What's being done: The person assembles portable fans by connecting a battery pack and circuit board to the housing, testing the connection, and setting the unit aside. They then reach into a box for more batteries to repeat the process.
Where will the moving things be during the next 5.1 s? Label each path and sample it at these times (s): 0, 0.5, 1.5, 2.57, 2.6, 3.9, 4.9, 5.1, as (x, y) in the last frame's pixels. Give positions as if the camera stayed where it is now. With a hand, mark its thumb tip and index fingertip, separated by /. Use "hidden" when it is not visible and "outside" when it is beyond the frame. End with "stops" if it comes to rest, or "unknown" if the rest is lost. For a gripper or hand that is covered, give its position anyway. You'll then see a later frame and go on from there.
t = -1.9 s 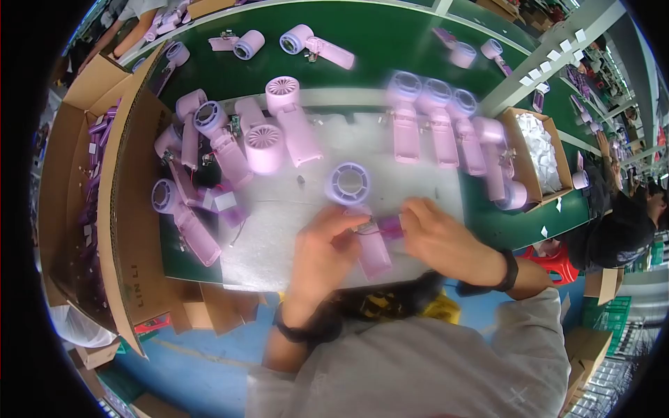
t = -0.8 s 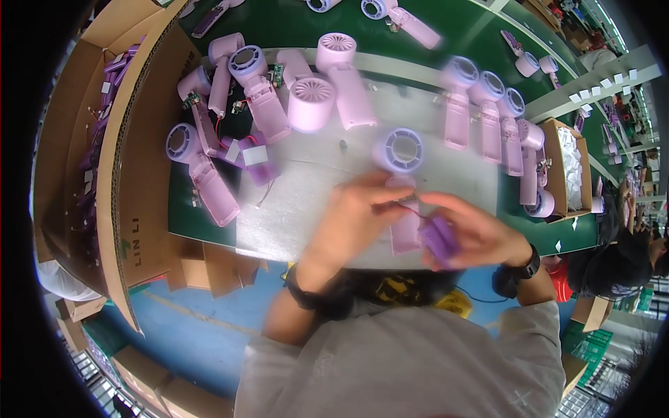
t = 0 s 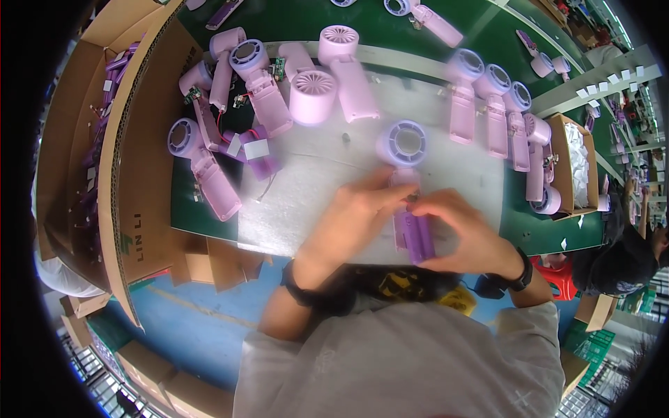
pink handheld fan with lavender ring: (406, 183) (402, 182) (403, 184) (404, 176) (404, 175) (406, 151) (418, 17) (418, 17)
purple battery pack: (418, 236) (420, 232) (405, 226) (404, 221) (404, 220) (414, 196) (432, 38) (432, 38)
pink handheld fan with lavender ring: (421, 16) (421, 16) (421, 16) (421, 16) (421, 16) (421, 16) (517, 57) (499, 18)
left hand: (402, 205)/(411, 183) (399, 200)/(408, 177) (388, 204)/(409, 179) (401, 231)/(412, 176) (401, 230)/(411, 175) (408, 223)/(410, 164) (400, 210)/(404, 182) (399, 208)/(402, 183)
right hand: (422, 262)/(415, 214) (422, 261)/(422, 225) (411, 256)/(410, 223) (405, 248)/(407, 197) (404, 247)/(407, 195) (417, 229)/(416, 174) (512, 71)/(518, 71) (487, 28)/(489, 28)

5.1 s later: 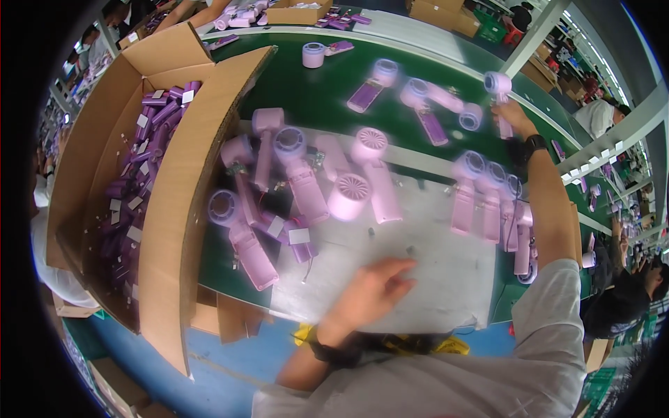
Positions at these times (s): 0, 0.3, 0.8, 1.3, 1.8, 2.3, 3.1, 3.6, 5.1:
pink handheld fan with lavender ring: (502, 102) (478, 99) (444, 137) (455, 189) (420, 277) (428, 282) (427, 279) stops
pink handheld fan with lavender ring: (458, 108) (463, 111) (430, 172) (412, 183) stops
purple battery pack: (300, 240) (300, 240) (300, 240) (300, 240) (424, 275) (438, 283) (421, 305) (421, 301) hidden
left hand: (409, 284)/(413, 263) (414, 278)/(417, 261) (413, 272)/(414, 259) (315, 261)/(309, 252) (401, 297)/(401, 284) (383, 282)/(394, 267) (377, 299)/(394, 285) (380, 295)/(395, 282) (397, 301)/(399, 284)
right hand: (490, 110)/(492, 109) (470, 116)/(472, 110) (436, 154)/(452, 141) (442, 203)/(445, 196) (428, 267)/(430, 257) (418, 288)/(421, 271) (409, 296)/(412, 291) (407, 297)/(411, 290) (415, 291)/(418, 286)

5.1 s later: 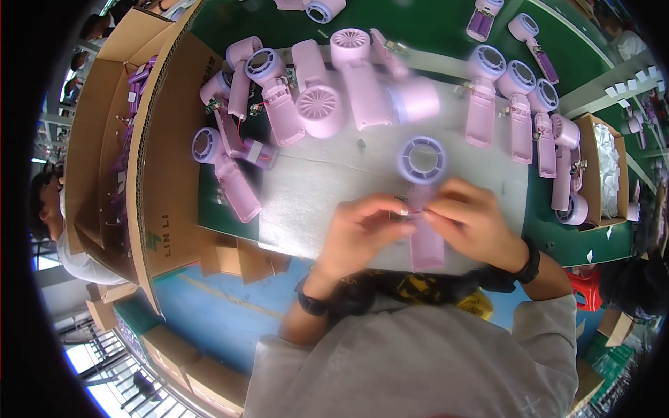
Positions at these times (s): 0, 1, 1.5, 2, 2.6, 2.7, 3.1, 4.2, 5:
left hand: (405, 230)/(406, 209) (398, 225)/(397, 205) (401, 220)/(414, 190) (402, 220)/(412, 198) (405, 221)/(416, 201) (404, 219)/(414, 199) (405, 216)/(415, 198) (403, 220)/(414, 203) (409, 223)/(425, 187)
right hand: (424, 218)/(429, 212) (428, 220)/(428, 213) (422, 215)/(419, 188) (420, 219)/(423, 198) (418, 219)/(419, 197) (421, 220)/(419, 199) (423, 215)/(418, 195) (423, 216)/(419, 195) (436, 214)/(434, 197)

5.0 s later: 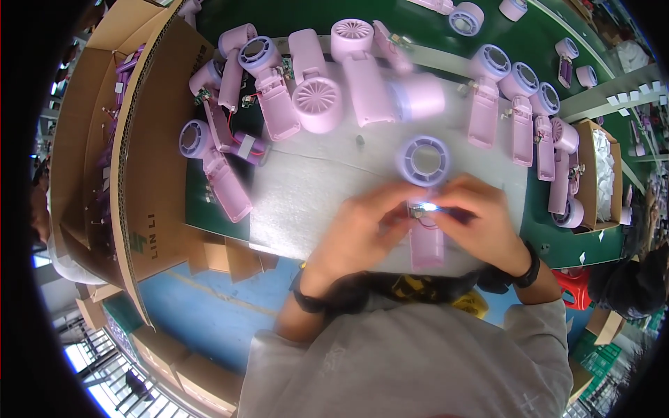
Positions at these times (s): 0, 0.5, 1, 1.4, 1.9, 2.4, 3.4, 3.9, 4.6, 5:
pink handheld fan with lavender ring: (424, 199) (425, 197) (425, 196) (427, 194) (424, 194) (417, 196) (421, 201) (433, 199) (444, 194) (442, 223)
pink handheld fan with lavender ring: (451, 10) (451, 10) (451, 10) (451, 10) (451, 10) (451, 10) (451, 10) (451, 10) (342, 50) (293, 153)
left hand: (405, 224)/(423, 188) (402, 217)/(422, 186) (403, 214)/(428, 198) (413, 218)/(431, 197) (409, 217)/(427, 197) (401, 217)/(418, 197) (408, 223)/(425, 204) (420, 219)/(436, 203) (434, 214)/(451, 198) (433, 214)/(448, 197)
right hand: (432, 215)/(432, 198) (429, 213)/(428, 199) (435, 227)/(438, 198) (467, 227)/(465, 206) (467, 228)/(473, 221) (461, 226)/(467, 217) (574, 185)/(575, 171) (552, 63)/(551, 29) (409, 84)/(398, 32) (352, 179)/(362, 130)

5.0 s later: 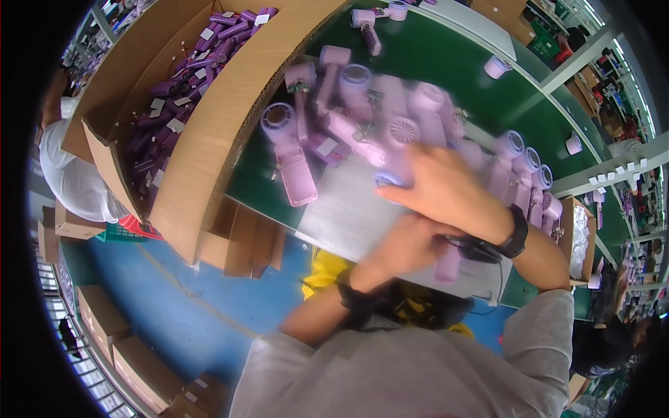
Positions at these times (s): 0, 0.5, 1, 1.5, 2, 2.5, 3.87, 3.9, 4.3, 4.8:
pink handheld fan with lavender ring: (450, 251) (449, 227) (441, 226) (438, 223) (437, 224) (438, 225) (433, 232) (433, 231) (444, 233) (517, 91)
purple battery pack: (474, 244) (471, 246) (467, 276) (454, 274) (435, 266) (437, 262) (428, 263) (428, 262) (443, 265) (489, 194)
left hand: (443, 243)/(458, 230) (436, 242)/(453, 229) (432, 245)/(447, 227) (431, 242)/(444, 222) (419, 241)/(442, 226) (420, 241)/(445, 227) (421, 266)/(441, 231) (421, 267)/(441, 232) (443, 268)/(457, 235) (467, 269)/(477, 250)
right hand: (393, 195)/(409, 160) (464, 254)/(466, 222) (469, 301)/(452, 241) (451, 302)/(448, 251) (430, 289)/(438, 252) (433, 291)/(441, 264) (417, 293)/(427, 249) (417, 293)/(428, 250) (415, 281)/(444, 242) (512, 100)/(515, 91)

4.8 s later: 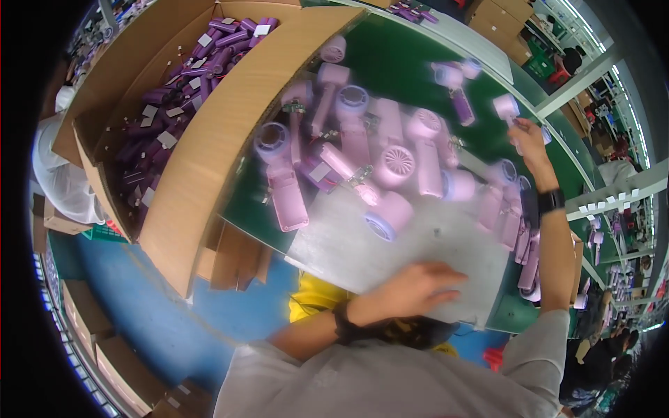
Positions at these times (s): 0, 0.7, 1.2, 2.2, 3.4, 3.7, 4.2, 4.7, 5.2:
pink handheld fan with lavender ring: (512, 121) (512, 142) stops
purple battery pack: (479, 224) (513, 157) stops
pink handheld fan with lavender ring: (368, 193) (368, 193) (488, 245) (440, 257) (432, 258) (427, 257) (428, 260) (428, 266) (429, 266)
purple battery pack: (320, 172) (320, 172) (318, 152) (491, 282) (455, 284) (462, 280) (463, 275) (456, 289) (462, 276)
left hand: (454, 296)/(465, 279) (336, 211)/(342, 196) (305, 181)/(327, 166) (421, 283)/(431, 263) (403, 288)/(420, 274) (399, 278)/(410, 257) (400, 281)/(412, 260) (411, 282)/(412, 276) (404, 289)/(414, 268)
right hand: (507, 130)/(511, 120) (413, 233)/(421, 193) (495, 239)/(529, 184) (473, 257)/(466, 255) (424, 286)/(429, 280) (426, 281)/(432, 269) (430, 269)/(438, 266) (419, 284)/(427, 282) (423, 285)/(422, 277)

